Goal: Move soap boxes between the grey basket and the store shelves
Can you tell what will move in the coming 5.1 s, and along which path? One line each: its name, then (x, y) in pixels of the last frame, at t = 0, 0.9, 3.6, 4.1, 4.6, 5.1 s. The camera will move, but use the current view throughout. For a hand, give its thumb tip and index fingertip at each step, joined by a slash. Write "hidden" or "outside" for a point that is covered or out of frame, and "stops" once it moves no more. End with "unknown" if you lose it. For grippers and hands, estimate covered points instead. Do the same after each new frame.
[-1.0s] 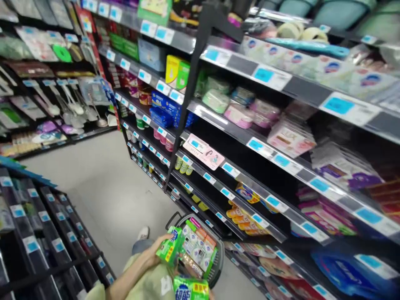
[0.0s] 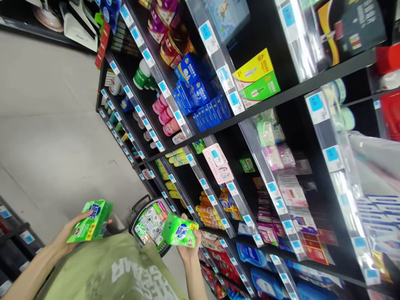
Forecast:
green soap pack: (180, 232) (188, 213) hidden hidden hidden hidden
green soap pack: (89, 222) (103, 212) hidden hidden (156, 205) (163, 200)
left hand: (91, 214)/(103, 211) (111, 203)/(118, 201) unknown
right hand: (194, 227)/(185, 217) (197, 217)/(190, 212) unknown

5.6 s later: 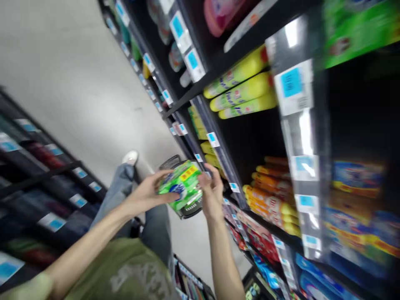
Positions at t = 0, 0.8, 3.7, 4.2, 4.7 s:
green soap pack: (183, 185) (190, 203) hidden hidden hidden
left hand: (179, 196)/(176, 173) (183, 210)/(182, 182) (158, 197)/(159, 195) (177, 187)/(174, 181) unknown
right hand: (197, 176)/(205, 165) (193, 223)/(191, 187) unknown

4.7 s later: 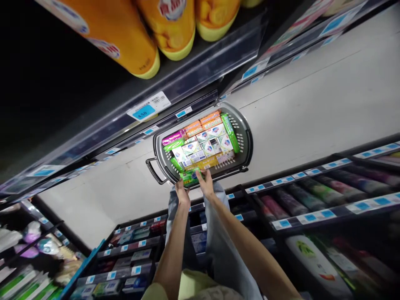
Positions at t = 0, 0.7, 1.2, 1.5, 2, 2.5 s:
green soap pack: (189, 178) (189, 186) (175, 204) (153, 244) outside outside
right hand: (196, 171)/(199, 171) (189, 199)/(200, 180) (190, 211)/(178, 200) (184, 242)/(155, 242) outside/(99, 246) outside/(57, 268)

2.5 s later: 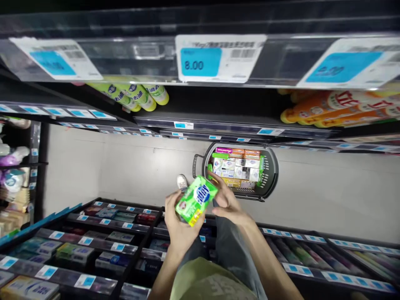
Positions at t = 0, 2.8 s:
left hand: (200, 209)/(184, 193) (191, 227)/(188, 218)

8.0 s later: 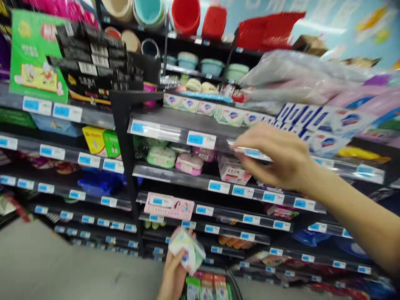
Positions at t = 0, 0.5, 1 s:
white Safeguard soap box: (186, 250) (216, 234) (218, 218)
left hand: (184, 233)/(185, 220) (227, 253)/(237, 269) (219, 233)/(200, 203)
right hand: (237, 155)/(226, 150) (228, 225)/(208, 209) (222, 232)/(220, 214)

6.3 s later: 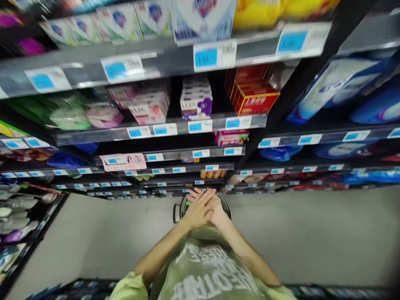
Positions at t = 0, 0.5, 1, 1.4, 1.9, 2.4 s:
white Safeguard soap box: hidden hidden hidden (213, 203) (209, 206) (206, 209)
white Safeguard soap box: hidden hidden hidden hidden (222, 213) (215, 218)

